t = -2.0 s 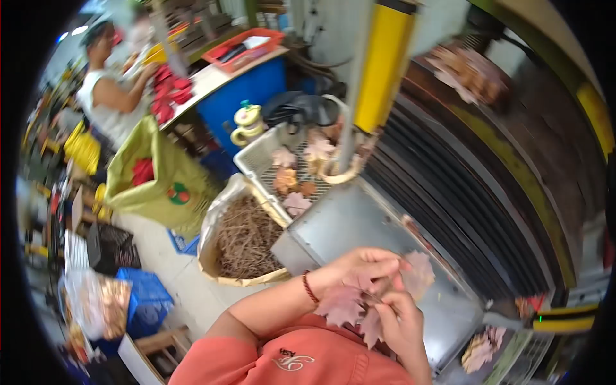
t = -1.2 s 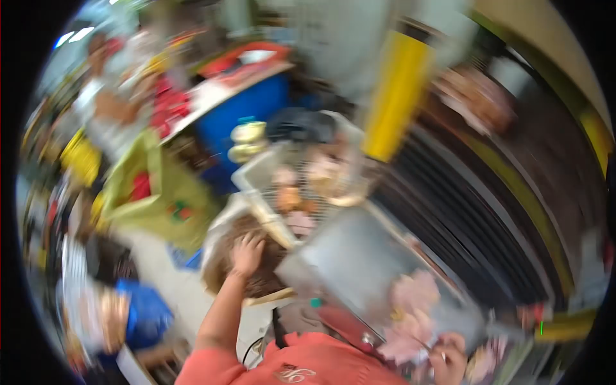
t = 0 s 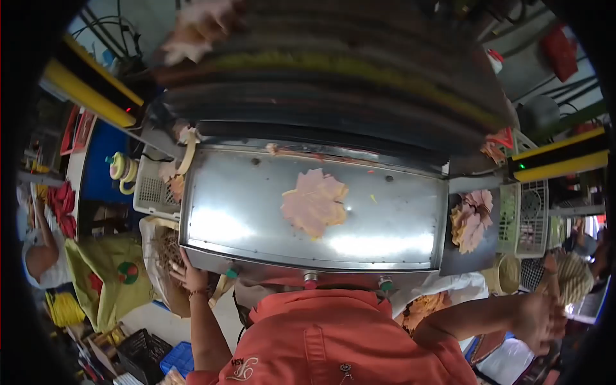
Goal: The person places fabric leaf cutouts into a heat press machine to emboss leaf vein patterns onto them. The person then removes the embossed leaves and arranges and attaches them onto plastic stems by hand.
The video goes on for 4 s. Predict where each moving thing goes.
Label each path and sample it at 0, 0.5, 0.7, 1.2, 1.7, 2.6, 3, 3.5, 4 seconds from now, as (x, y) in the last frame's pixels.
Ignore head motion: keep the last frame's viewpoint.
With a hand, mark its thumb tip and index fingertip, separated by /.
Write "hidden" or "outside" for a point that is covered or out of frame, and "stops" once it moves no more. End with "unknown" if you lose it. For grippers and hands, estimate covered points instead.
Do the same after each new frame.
stack of pink leaf cutouts: (314, 203) (310, 202) (314, 201) (312, 206) (313, 206) (297, 237) (319, 213) stops
pink fabric leaf cutout: hidden hidden hidden (351, 196) (334, 209) (331, 189) (408, 71) (360, 7) hidden
left hand: (203, 269)/(180, 249) (190, 272)/(165, 251) (175, 277)/(162, 261) (316, 202)/(313, 171) (318, 195)/(313, 180) (316, 207)/(314, 189) (316, 205)/(314, 185) (312, 195)/(314, 187) (311, 194)/(313, 187)
right hand: (544, 327)/(554, 322) (323, 187)/(328, 168) (333, 178)/(334, 168) (371, 194)/(374, 190) (358, 206)/(357, 196) (355, 199)/(348, 192) (432, 73)/(430, 64) outside outside

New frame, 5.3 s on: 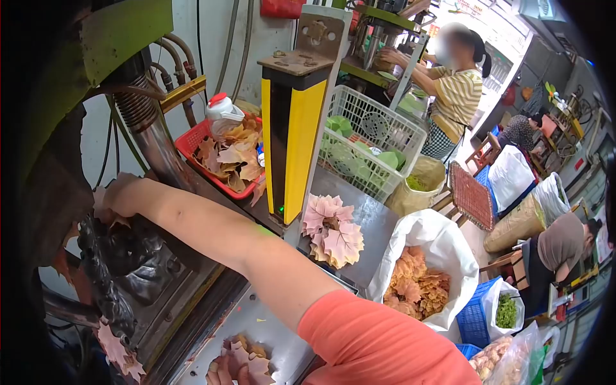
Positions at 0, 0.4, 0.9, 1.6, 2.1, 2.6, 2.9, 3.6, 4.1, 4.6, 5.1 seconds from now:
stack of pink leaf cutouts: (245, 361) (247, 365) (244, 367) outside outside (226, 377) (234, 370) (235, 369) (243, 366) (244, 374) (253, 375)
pink fabric leaf cutout: (104, 204) (100, 209) (95, 217) (95, 217) (95, 217) (95, 217) (95, 217) (100, 204) (104, 218) stops
pink fabric leaf cutout: hidden (112, 224) (119, 234) hidden hidden (106, 247) (119, 241) (123, 235) stops
pink fabric leaf cutout: hidden hidden hidden hidden hidden hidden hidden hidden hidden (225, 365) (213, 355)
left hand: (241, 368)/(226, 359) (238, 374)/(222, 369) outside unknown
right hand: (112, 223)/(109, 214) (111, 211)/(111, 205) (118, 209)/(120, 206) outside outside (112, 243)/(104, 222) (126, 237)/(115, 227) (105, 203)/(99, 202) (189, 334)/(178, 333) (225, 356)/(215, 352) (208, 341)/(205, 335)

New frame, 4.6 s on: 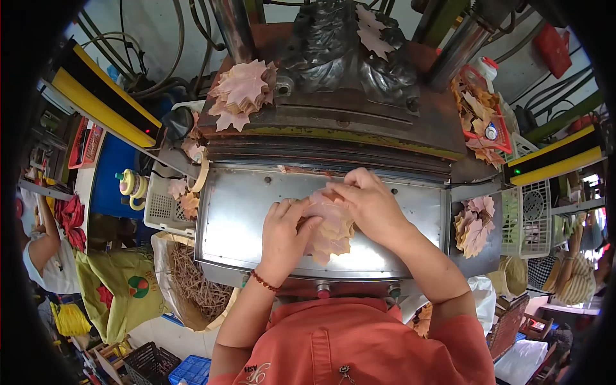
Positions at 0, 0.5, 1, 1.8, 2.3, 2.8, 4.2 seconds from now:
stack of pink leaf cutouts: (327, 229) (328, 238) (332, 233) (330, 227) (329, 214) stops
pink fabric leaf cutout: (325, 205) (352, 187) (351, 156) (378, 77) (377, 73) stops
pink fabric leaf cutout: hidden hidden hidden hidden hidden (309, 10) (328, 12)
pink fabric leaf cutout: hidden hidden hidden hidden hidden (248, 79) (331, 53)
left hand: (318, 222)/(309, 199) (317, 221)/(311, 211) (326, 207)/(302, 162) (317, 212)/(314, 197) (234, 82)/(229, 78) (238, 79)/(234, 72) (321, 56)/(320, 47)
right hand: (340, 200)/(334, 188) (369, 174)/(369, 168) (382, 133)/(374, 132) (384, 79)/(388, 57) (319, 43)/(325, 33) outside (379, 54)/(379, 41)

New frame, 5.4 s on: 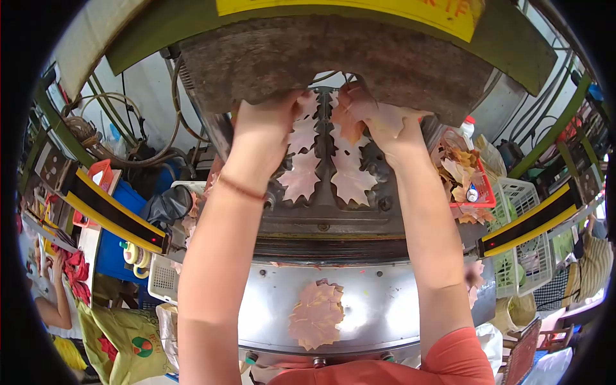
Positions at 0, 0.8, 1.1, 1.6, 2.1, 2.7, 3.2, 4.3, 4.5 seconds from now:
pink veined leaf sprig: (354, 114) (344, 326) (319, 334) (317, 332) (314, 331) (311, 331) (310, 338) (415, 317) (436, 310)
left hand: (300, 96)/(306, 88) (288, 339)/(286, 333) (293, 355)/(292, 351) (290, 347)/(292, 342) (285, 344)/(286, 340) (285, 345)/(284, 342) (301, 352)/(296, 343) unknown
right hand: (355, 106)/(350, 106) (350, 237)/(335, 188) (369, 332)/(369, 318) (366, 344)/(372, 336) (367, 344)/(374, 336) (370, 343)/(376, 340) (363, 337)/(349, 322) unknown

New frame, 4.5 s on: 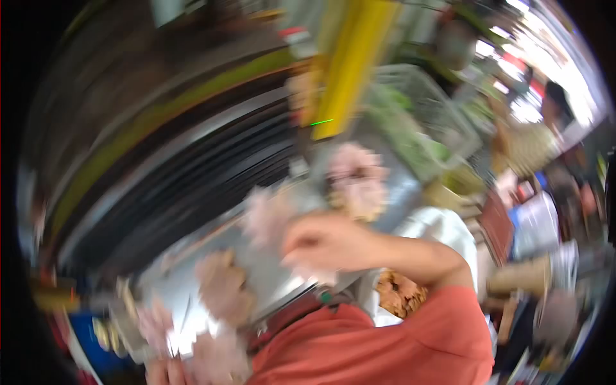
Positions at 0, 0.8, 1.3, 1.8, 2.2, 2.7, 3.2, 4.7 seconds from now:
pink veined leaf sprig: (274, 226) (190, 252) (191, 353) (204, 371) outside (234, 330) (229, 342) (247, 303)
brown plastic stem piece: hidden hidden (173, 330) (182, 340) (169, 374) hidden hidden hidden
left hand: (174, 364)/(174, 358) (199, 362)/(193, 355) (156, 338)/(157, 326) (167, 359)/(164, 342) (161, 374)/(165, 368) (185, 361)/(180, 363) (223, 356)/(209, 351) unknown
right hand: (291, 264)/(289, 252) (215, 249)/(210, 241) (205, 344)/(200, 340) (211, 348)/(203, 345) (209, 367)/(200, 363) (256, 336)/(253, 328) (251, 345)/(246, 339) (269, 311)/(262, 307)

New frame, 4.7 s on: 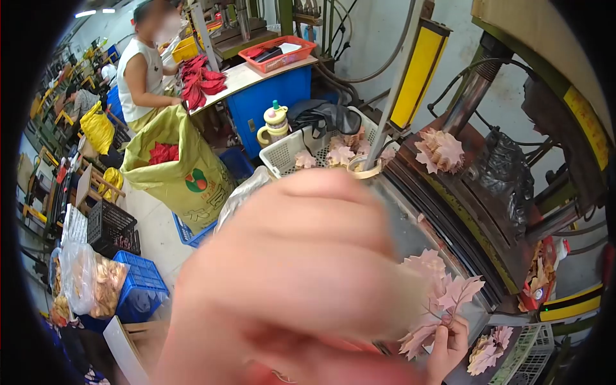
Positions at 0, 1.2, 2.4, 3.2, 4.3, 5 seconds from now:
pink veined leaf sprig: (443, 310) (440, 304) outside (497, 343) (492, 349) (492, 349)
left hand: (431, 383)/(433, 334) (195, 83)/(186, 81) (401, 329)/(407, 323) (395, 346)/(397, 344) (427, 304)/(459, 289) (426, 299)/(449, 287)
right hand: (440, 328)/(443, 322) (442, 330)/(446, 324) outside (502, 357)/(518, 360) (436, 334)/(443, 331) (450, 330)/(451, 331)

